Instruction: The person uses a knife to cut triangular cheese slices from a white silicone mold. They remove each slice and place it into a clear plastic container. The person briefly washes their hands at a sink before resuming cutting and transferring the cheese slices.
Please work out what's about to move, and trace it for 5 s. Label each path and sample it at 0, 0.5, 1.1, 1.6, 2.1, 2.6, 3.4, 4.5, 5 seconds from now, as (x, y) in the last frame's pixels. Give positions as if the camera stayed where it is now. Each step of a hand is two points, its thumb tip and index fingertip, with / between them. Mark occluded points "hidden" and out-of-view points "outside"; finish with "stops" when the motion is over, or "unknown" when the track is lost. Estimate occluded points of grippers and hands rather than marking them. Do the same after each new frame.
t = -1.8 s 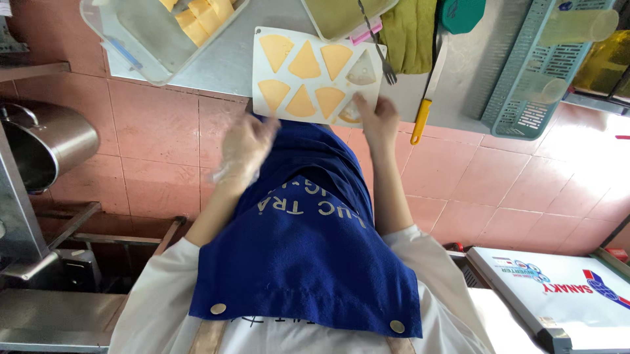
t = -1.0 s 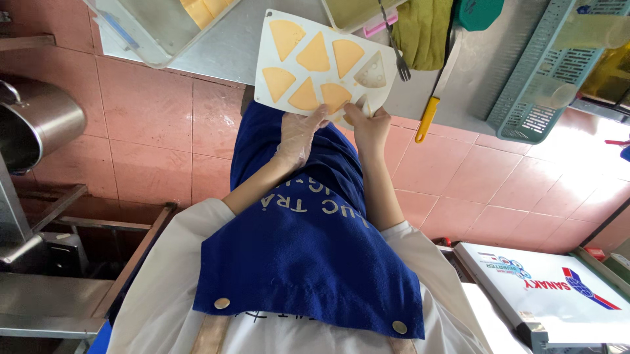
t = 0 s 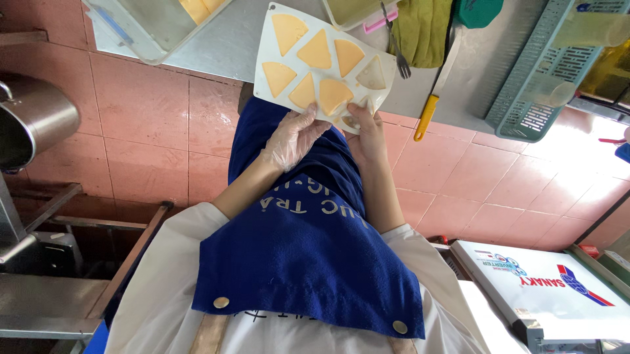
white silicone mold: (324, 69) (325, 69) (326, 67) (329, 65) (331, 65) (331, 66) (322, 62) (315, 75) (313, 80)
triangular cheese slice: (334, 94) (335, 94) (330, 91) (320, 83) (319, 73) (312, 58) outside outside outside
left hand: (313, 102)/(324, 93) (311, 98)/(328, 94) (319, 97)/(324, 112) (308, 80)/(317, 64) (305, 78)/(316, 66) (321, 59)/(319, 52) outside (336, 103)/(330, 57) (342, 107)/(325, 54)
right hand: (353, 104)/(352, 88) (356, 100)/(353, 83) (354, 100)/(352, 79) (353, 97)/(349, 74) (352, 99)/(347, 82) (359, 96)/(347, 62) (355, 92)/(341, 60) (353, 78)/(353, 68) (350, 80)/(351, 83)

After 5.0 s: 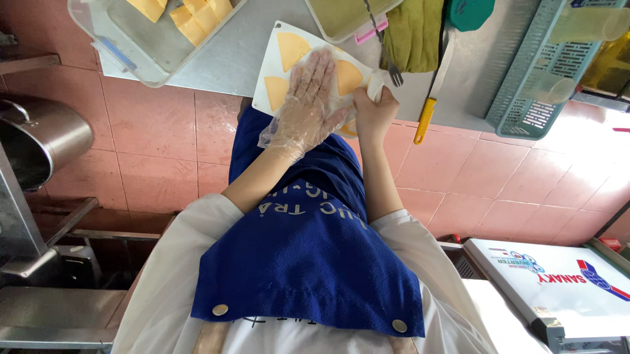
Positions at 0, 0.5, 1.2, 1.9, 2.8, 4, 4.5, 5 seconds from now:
white silicone mold: (320, 82) (320, 83) (322, 84) (325, 83) (327, 79) (332, 77) stops
left hand: (351, 109)/(332, 55) (355, 110)/(332, 50) (334, 50)/(332, 41) (348, 59)/(348, 38) (343, 30)/(344, 20) (346, 82)/(362, 40) (341, 85)/(356, 35) (349, 105)/(353, 37)
right hand: (359, 80)/(360, 84) (360, 81)/(366, 79) (359, 83)/(365, 76) (358, 83)/(362, 75) (358, 81)/(364, 77) (367, 87)/(369, 83) (381, 87)/(377, 73) (388, 85)/(373, 70)

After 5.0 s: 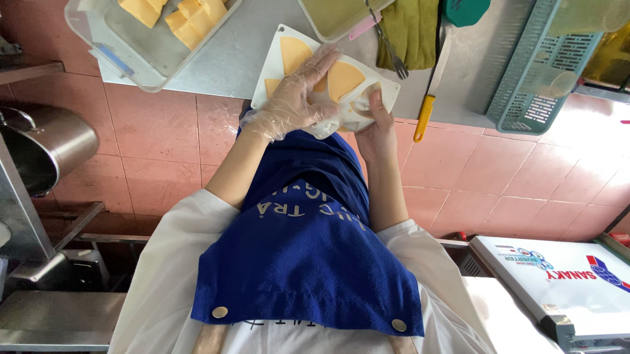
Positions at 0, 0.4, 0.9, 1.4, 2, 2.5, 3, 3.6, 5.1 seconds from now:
triangular cheese slice: (344, 79) (342, 77) (340, 79) (333, 80) (330, 75) (326, 70) (320, 74) (324, 71) (302, 60)
left hand: (340, 113)/(341, 46) (344, 112)/(344, 42) (344, 107)/(340, 51) (336, 103)/(338, 51) (334, 103)/(333, 54) (333, 96)/(328, 49) (338, 101)/(333, 64) (316, 77)/(326, 58) (293, 54)/(304, 50)
right hand: (379, 91)/(365, 76) (381, 91)/(359, 74) (377, 86)/(361, 71) (377, 87)/(362, 73) (374, 86)/(357, 71) (374, 83)/(360, 64) (378, 85)/(354, 69) (376, 84)/(354, 70) (378, 75)/(356, 58)

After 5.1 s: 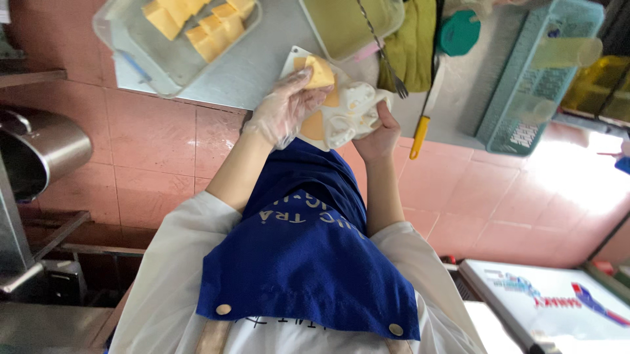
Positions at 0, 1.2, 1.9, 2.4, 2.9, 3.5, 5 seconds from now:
white silicone mold: (335, 100) (332, 104) (322, 102) stops
yellow-handled knife: (427, 111) (427, 111) (427, 111) (427, 111) (427, 111) (427, 111) (336, 145)
triangular cheese slice: (318, 73) (192, 60) stops
left hand: (309, 66)/(319, 65) (235, 84)/(228, 84) (277, 89)/(255, 79) (294, 117)/(295, 112) (304, 123)/(302, 111) (299, 118)/(297, 109) (315, 140)/(320, 117)
right hand: (386, 93)/(365, 76) (372, 103)/(371, 91) (357, 123)/(397, 111) (325, 130)/(332, 126) (329, 123)/(331, 119) (326, 118)/(327, 121) (346, 169)/(337, 144)

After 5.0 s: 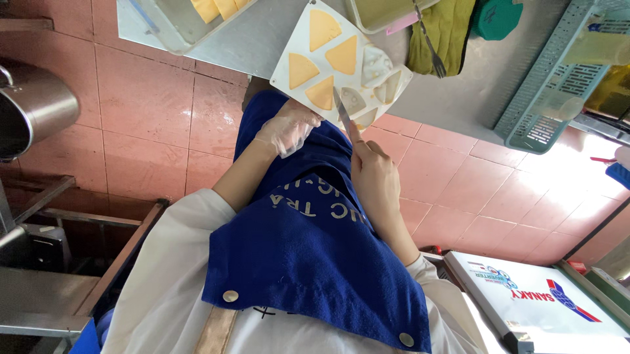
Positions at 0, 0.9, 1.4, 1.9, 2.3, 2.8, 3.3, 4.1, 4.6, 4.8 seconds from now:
yellow-handled knife: (348, 123) (349, 122) (353, 121) (358, 120) (551, 146) (560, 126) (561, 110) stops
left hand: (326, 116)/(334, 92) (324, 123)/(334, 89) (328, 96)/(333, 89) (320, 76)/(324, 69) (311, 77)/(325, 76) (300, 74)/(310, 78) (302, 70)/(313, 62) (311, 87)/(320, 81) (297, 82)/(312, 75) (297, 84)/(312, 77)
right hand: (358, 150)/(351, 122) (354, 151)/(350, 119) (356, 148)/(352, 118) (359, 146)/(355, 119) (502, 145)/(538, 135) (528, 122)/(545, 110) (340, 105)/(335, 99) (337, 104)/(338, 96) (339, 104)/(345, 90) (336, 104)/(340, 92)

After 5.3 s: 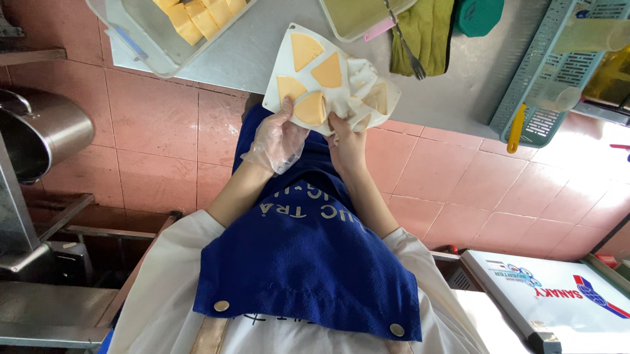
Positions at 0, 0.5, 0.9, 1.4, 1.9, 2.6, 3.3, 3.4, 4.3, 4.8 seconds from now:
white silicone mold: (330, 86) (333, 84) (334, 83) (336, 85) (335, 79) (330, 75) (332, 66) (332, 66) (337, 79) (320, 84)
triangular cheese slice: (310, 109) (312, 106) (309, 109) (303, 108) (303, 90) (267, 78) outside outside (139, 11) (139, 11)
left hand: (288, 92)/(306, 84) (289, 91)/(310, 84) (293, 88)/(315, 84) (290, 80)/(310, 78) (288, 79)/(301, 75) (275, 69)/(278, 64) outside outside (244, 54)/(220, 48) (273, 42)/(269, 36)
right hand: (330, 108)/(335, 91) (335, 105)/(349, 89) (334, 104)/(349, 87) (335, 109)/(345, 88) (339, 99)/(336, 76) (347, 94)/(337, 68) (345, 85)/(339, 58) (345, 86)/(338, 57) (370, 97)/(368, 82) (369, 105)/(379, 100)

